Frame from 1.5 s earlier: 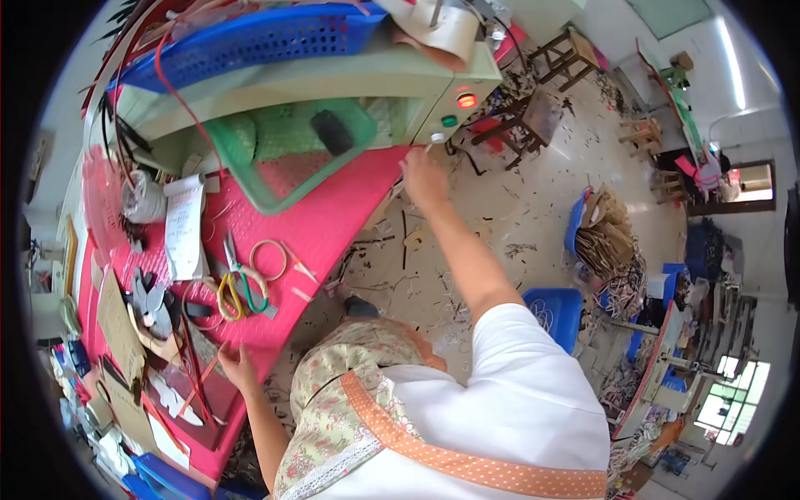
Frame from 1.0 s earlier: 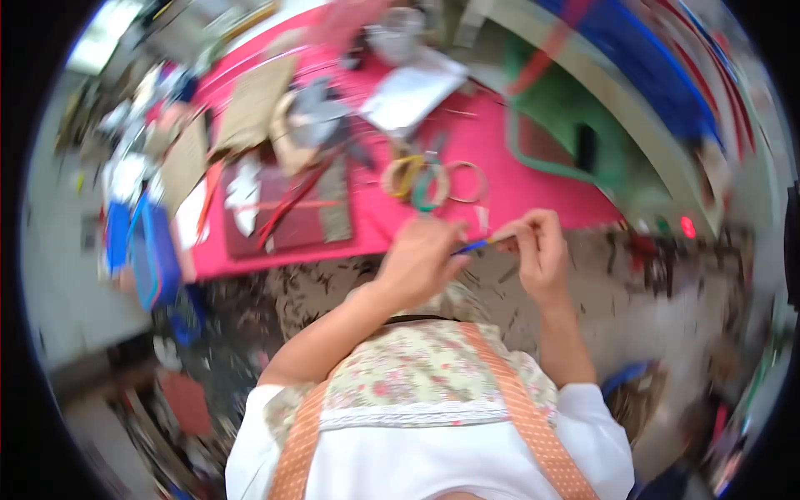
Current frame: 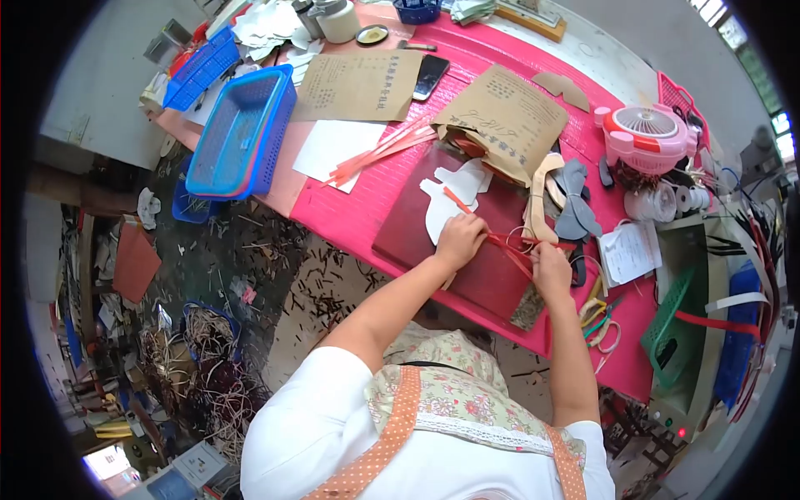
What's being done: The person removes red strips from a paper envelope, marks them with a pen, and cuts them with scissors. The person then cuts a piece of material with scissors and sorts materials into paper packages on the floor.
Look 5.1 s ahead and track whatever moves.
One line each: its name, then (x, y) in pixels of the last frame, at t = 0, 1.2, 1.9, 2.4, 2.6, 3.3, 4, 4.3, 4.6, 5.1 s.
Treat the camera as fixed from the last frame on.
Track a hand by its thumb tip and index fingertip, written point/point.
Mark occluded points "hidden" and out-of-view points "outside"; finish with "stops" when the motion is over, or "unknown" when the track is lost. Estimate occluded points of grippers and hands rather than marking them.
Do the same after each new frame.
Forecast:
blue marking pen: hidden hidden hidden hidden hidden hidden hidden (512, 297) (528, 323) (523, 308)
orange template strip: (490, 235) (533, 219) (453, 253) (456, 252) (457, 255) (454, 255) (452, 252) (452, 256) stops
left hand: (480, 232)/(479, 227) (478, 259)/(488, 246) (463, 288)/(476, 274) (459, 301)/(480, 273) (461, 295)/(482, 273) (465, 274)/(482, 269) (468, 266)/(472, 264) (465, 269)/(473, 265) (467, 272)/(474, 267) (468, 275)/(473, 270)
right hand: (533, 258)/(536, 249) (558, 282)/(561, 280) (495, 292)/(496, 288) (509, 293)/(510, 295) (503, 305)/(510, 298) (508, 291)/(516, 285) (497, 295)/(506, 299) (503, 296)/(512, 293) (558, 311)/(543, 306) (512, 310)/(516, 308)

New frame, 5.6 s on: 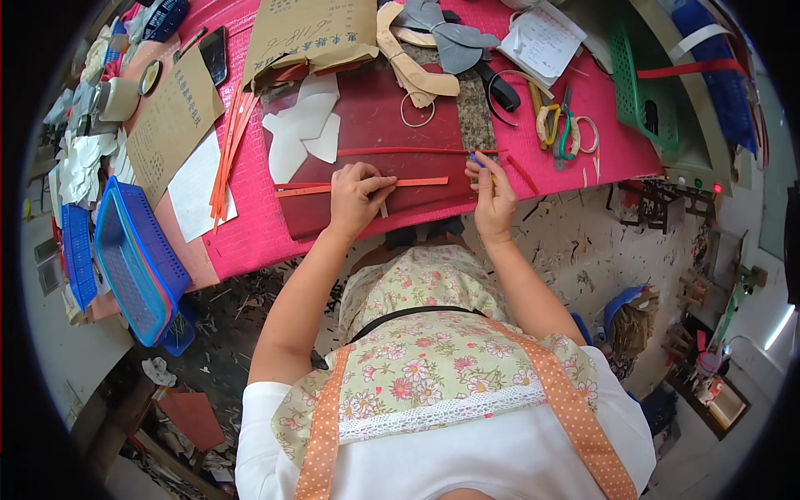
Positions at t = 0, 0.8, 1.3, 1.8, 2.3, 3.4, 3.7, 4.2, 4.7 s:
blue marking pen: (476, 160) (444, 171) (457, 154) (448, 173) (445, 176) (440, 183) (441, 184) (433, 188) (456, 170)
left hand: (390, 188)/(391, 179) (390, 187)/(390, 180) (388, 188)/(389, 179) (385, 198)/(381, 195) stops
right hand: (482, 170)/(478, 158) (425, 177)/(429, 175) (439, 157)/(438, 160) (428, 179)/(431, 178) (425, 182)/(429, 180) (423, 185)/(428, 183) (424, 185)/(428, 182) (423, 186)/(426, 184) (439, 170)/(440, 169)

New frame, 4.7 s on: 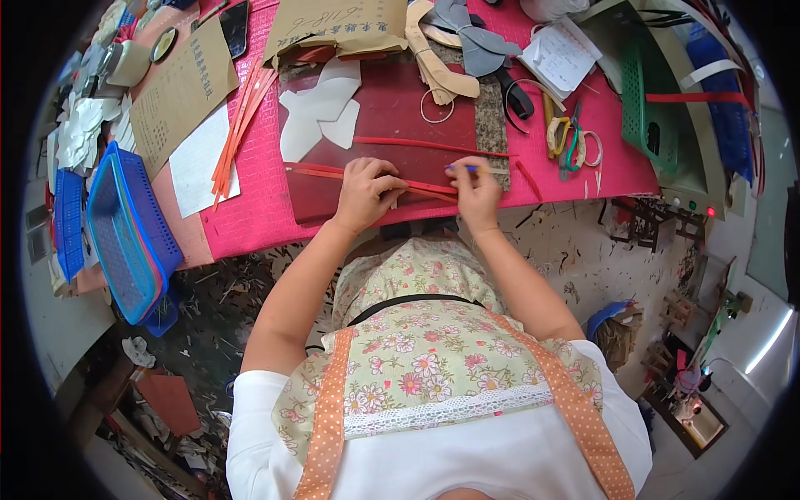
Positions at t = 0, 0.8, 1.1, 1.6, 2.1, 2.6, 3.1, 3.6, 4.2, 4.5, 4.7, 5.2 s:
blue marking pen: (471, 169) (532, 159) (522, 153) (502, 146) (507, 143) (502, 142) (505, 143) (520, 139) (478, 144) (473, 148) (476, 144) (483, 136)
orange template strip: (372, 182) (382, 123) (382, 127) (401, 153) (404, 149) (398, 154) (397, 151) (396, 151) (390, 152) stops
red strip: (432, 145) (436, 156) (426, 153) (407, 152) (404, 145) (398, 148) (394, 151) (387, 153) stops
left hand: (400, 191)/(401, 186) (391, 121)/(397, 114) (399, 126)/(401, 116) (433, 155)/(434, 147) (434, 148)/(436, 140) (427, 152)/(429, 144) stops
right hand: (455, 167)/(456, 166) (511, 157)/(521, 147) (500, 151)/(507, 143) (487, 155)/(490, 145) (493, 151)/(496, 141) (485, 149)/(489, 141) (489, 149)/(493, 141) (503, 138)/(503, 131) (467, 141)/(468, 141) (462, 145)/(463, 145) (460, 149)/(462, 147) (470, 137)/(470, 138)

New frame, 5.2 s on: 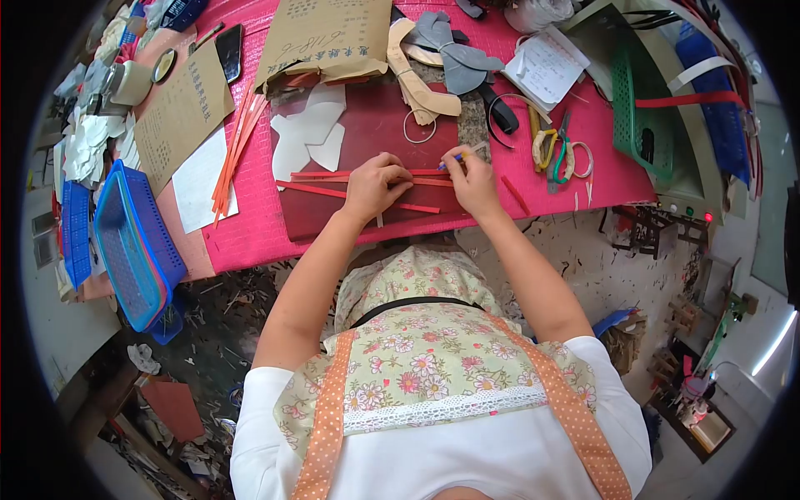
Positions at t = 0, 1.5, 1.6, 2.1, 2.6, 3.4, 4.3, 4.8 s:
blue marking pen: (462, 155) (481, 130) (481, 129) (475, 121) outside (511, 170) (633, 254) hidden
orange template strip: (372, 179) (425, 121) (419, 109) (433, 26) hidden hidden hidden hidden
brown paper envelope: (326, 40) (326, 40) (328, 29) (336, 12) outside (374, 5) (670, 50) (656, 305)
left hand: (407, 183)/(408, 176) (321, 76)/(306, 50) (283, 69)/(276, 46) outside outside outside unknown
right hand: (450, 157)/(450, 158) (464, 115)/(459, 117) (472, 116)/(471, 115) (431, 30)/(450, 12) outside (534, 182)/(534, 178) (638, 181)/(682, 144) (646, 370)/(656, 354)

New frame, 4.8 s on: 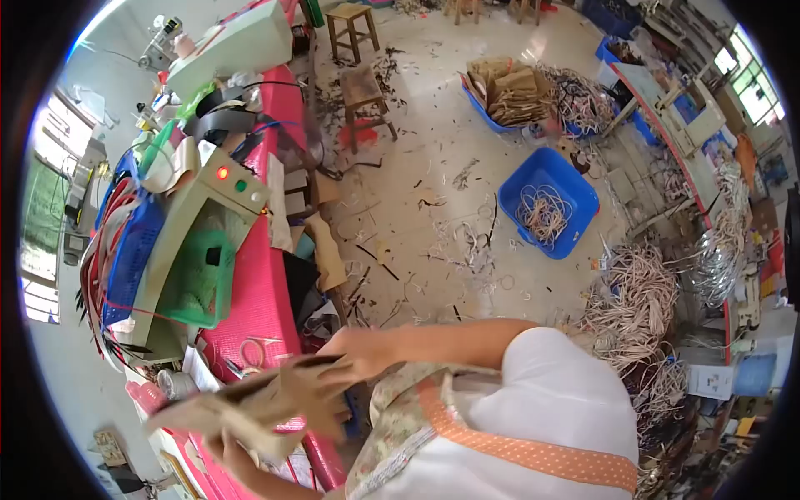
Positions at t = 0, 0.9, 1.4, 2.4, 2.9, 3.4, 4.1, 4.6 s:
brown paper envelope: (256, 403) (555, 138) (576, 135) (546, 107) (544, 113) hidden hidden hidden
left hand: (220, 424)/(213, 417) (470, 93)/(468, 88) (522, 106)/(527, 106) (515, 101)/(519, 100) (516, 102)/(519, 105) (517, 76)/(518, 80) (497, 147)/(500, 152) (429, 31)/(385, 43)
right hand: (331, 383)/(307, 368) (548, 164)/(550, 167) (563, 142)/(564, 150) (523, 115)/(526, 119) (513, 135)/(513, 137) (483, 118)/(479, 120) (380, 162)/(376, 163) (372, 200)/(371, 202)

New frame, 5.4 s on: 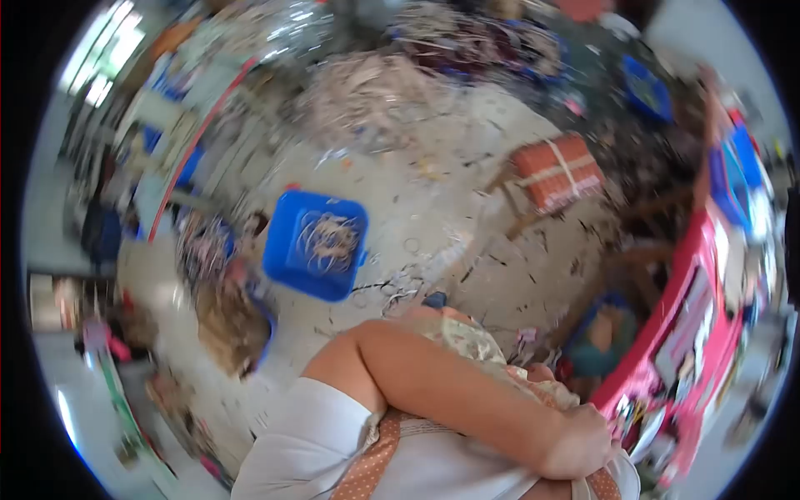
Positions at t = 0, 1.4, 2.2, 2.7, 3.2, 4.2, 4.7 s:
left hand: (582, 467)/(602, 447) (158, 430)/(156, 423) (238, 457)/(241, 456) (210, 451)/(213, 451) (211, 435)/(214, 435) (259, 392)/(261, 389) (337, 290)/(337, 289)
right hand: (523, 374)/(525, 373) (253, 363)/(258, 360) (196, 383)/(199, 382) (199, 403)/(202, 401) (227, 434)/(233, 432) (344, 470)/(347, 469) (410, 452)/(410, 450)

